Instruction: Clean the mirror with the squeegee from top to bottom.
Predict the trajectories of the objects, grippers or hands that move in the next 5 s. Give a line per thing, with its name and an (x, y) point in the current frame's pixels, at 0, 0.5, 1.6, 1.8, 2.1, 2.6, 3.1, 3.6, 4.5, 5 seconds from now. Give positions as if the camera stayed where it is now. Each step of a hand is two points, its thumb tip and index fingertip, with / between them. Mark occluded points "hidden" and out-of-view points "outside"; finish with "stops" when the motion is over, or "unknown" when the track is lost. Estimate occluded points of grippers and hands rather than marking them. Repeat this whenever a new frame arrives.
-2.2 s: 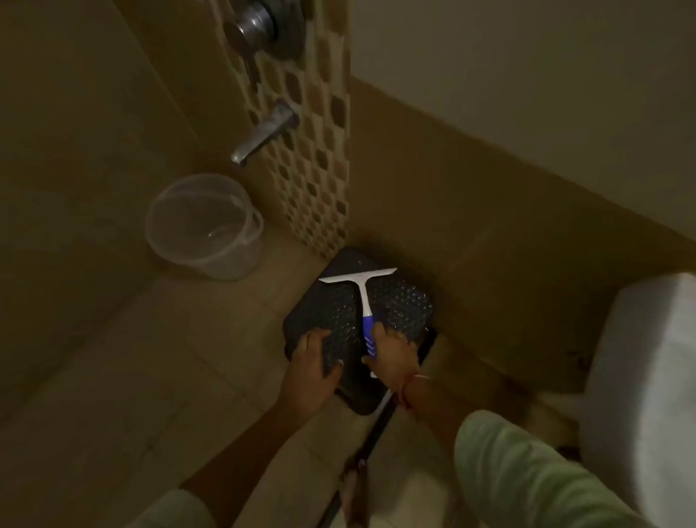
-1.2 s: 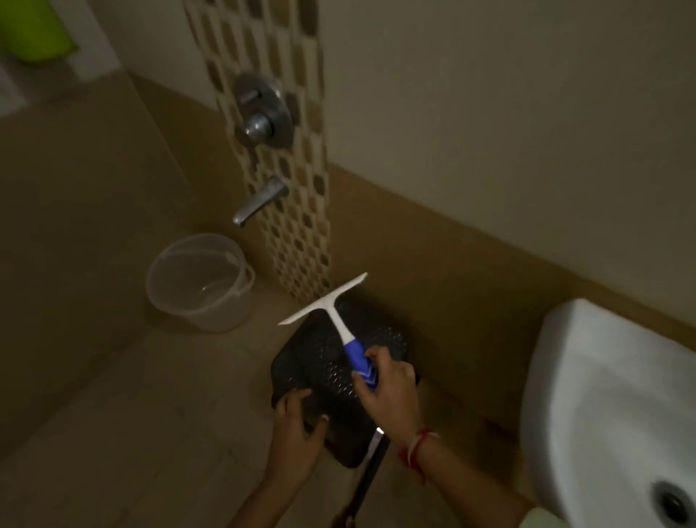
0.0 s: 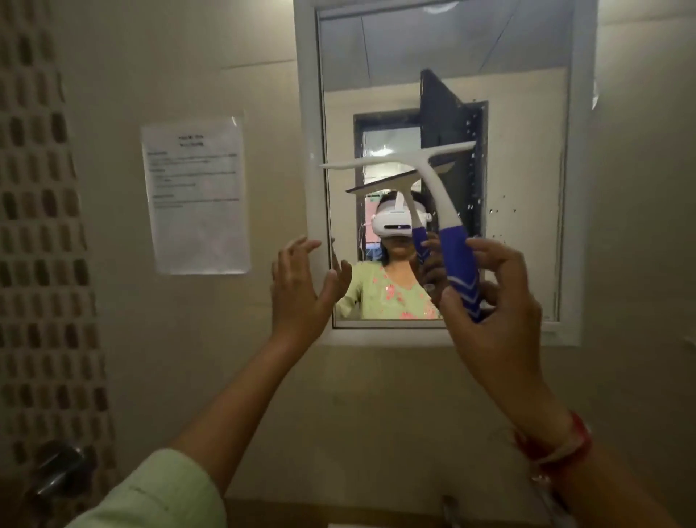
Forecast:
white squeegee with blue handle: (446, 209) (412, 41) (387, 84) (390, 87) (386, 114) (388, 143) (387, 176) (388, 185) (391, 212) (388, 231)
left hand: (331, 268)/(317, 242) (315, 214)/(303, 183) (316, 220)/(309, 188) stops
right hand: (436, 290)/(464, 245) (422, 110)/(443, 53) (386, 142)/(398, 101) (391, 144)/(405, 103) (382, 174)/(396, 133) (386, 202)/(403, 162) (379, 235)/(401, 196) (381, 243)/(404, 205) (386, 271)/(401, 235) (381, 288)/(396, 254)

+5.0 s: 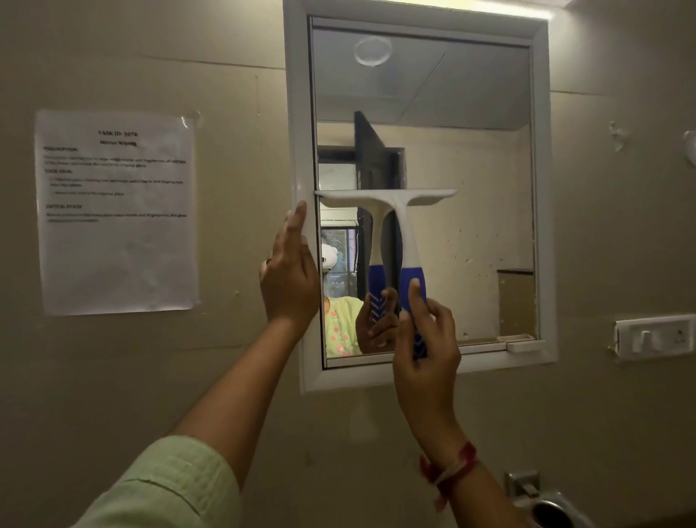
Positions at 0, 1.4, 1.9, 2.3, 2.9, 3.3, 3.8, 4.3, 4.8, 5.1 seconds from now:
white squeegee with blue handle: (409, 250) (409, 296) (412, 303) (414, 286) (415, 333) (410, 328) (411, 351) (413, 372) (416, 387) (415, 418)
left hand: (305, 237)/(300, 203) (304, 240)/(298, 208) (305, 251)/(301, 220) (306, 254)/(302, 223) (303, 255)/(299, 224) (302, 254)/(298, 225) (299, 253)/(297, 222) stops
right hand: (402, 316)/(419, 276) (402, 362)/(411, 333) (406, 369)/(412, 344) (410, 350)/(418, 323) (412, 401)/(419, 371) (405, 392)/(413, 363) (406, 419)/(415, 389) (412, 440)/(417, 411) (409, 457)/(416, 429) (407, 491)/(412, 456)

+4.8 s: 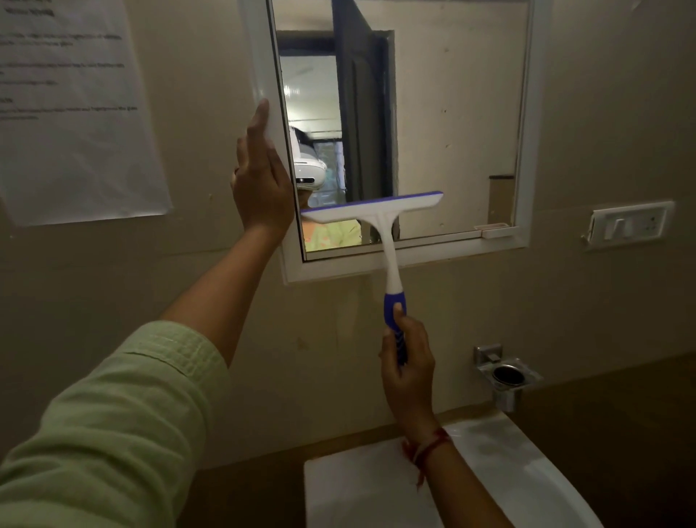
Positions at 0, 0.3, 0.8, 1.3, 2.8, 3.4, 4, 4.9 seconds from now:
white squeegee with blue handle: (391, 272) (390, 299) (392, 295) (398, 301) outside outside outside (450, 70)
left hand: (262, 142)/(255, 105) (261, 142)/(255, 104) (261, 142)/(253, 105) (261, 140)/(254, 103) (268, 140)/(262, 102) (268, 139)/(262, 101) (269, 138)/(263, 101) (282, 140)/(264, 102)
right hand: (384, 330)/(391, 308) (382, 356)/(387, 329) (384, 351)/(389, 327) (393, 358)/(399, 333) (447, 18)/outside (448, 19)/outside (445, 69)/(472, 15) (442, 147)/(468, 98)

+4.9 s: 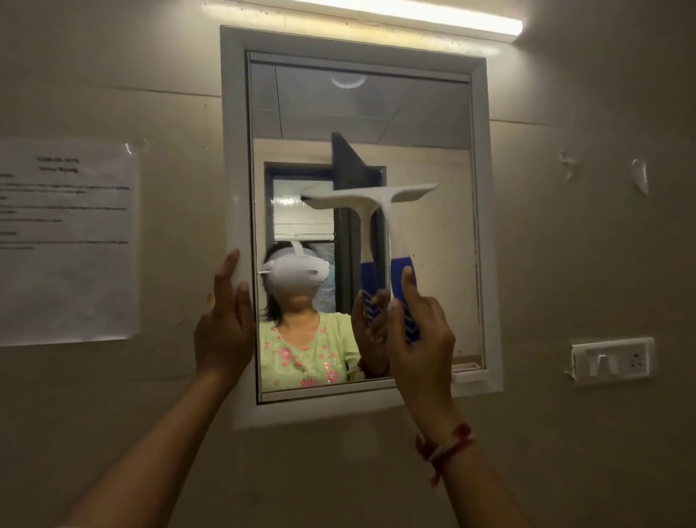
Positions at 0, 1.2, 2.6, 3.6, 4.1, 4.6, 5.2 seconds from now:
white squeegee with blue handle: (397, 242) (392, 311) (406, 341) (415, 399) (416, 410) (412, 428) (405, 406)
right hand: (394, 305)/(415, 265) (383, 377)/(404, 339) (398, 406)/(412, 375) (403, 471)/(415, 438) (404, 483)/(418, 446) (396, 502)/(416, 469) (396, 488)/(416, 447)

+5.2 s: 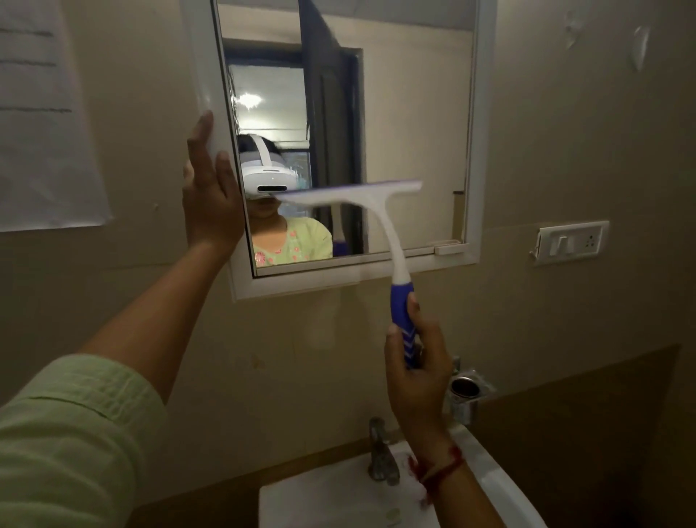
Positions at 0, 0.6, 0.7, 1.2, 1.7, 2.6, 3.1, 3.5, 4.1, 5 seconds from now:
white squeegee with blue handle: (398, 262) outside outside outside outside (443, 62) (438, 114) (436, 146) (434, 193) (430, 203)
right hand: (389, 328)/(408, 294) (432, 41)/outside (429, 12)/outside outside (432, 20)/outside (431, 137)/(457, 91) (426, 183)/(448, 146) (425, 212)/(445, 176) (420, 257)/(441, 221) (415, 264)/(437, 231)

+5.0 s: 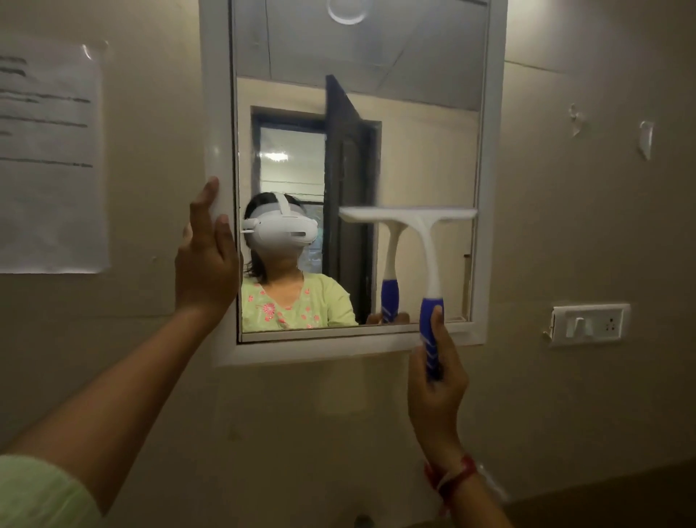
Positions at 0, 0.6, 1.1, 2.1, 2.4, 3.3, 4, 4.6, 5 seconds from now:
white squeegee with blue handle: (432, 280) (433, 300) (431, 320) (420, 349) (427, 391) (410, 368) (425, 355) (448, 352) (459, 301)
right hand: (413, 344)/(438, 311) (416, 365)/(439, 330) (415, 384)/(432, 349) (399, 413)/(416, 381) (406, 455)/(426, 423) (387, 439)/(407, 401) (403, 432)/(438, 389) (441, 444)/(446, 397) (462, 378)/(465, 338)

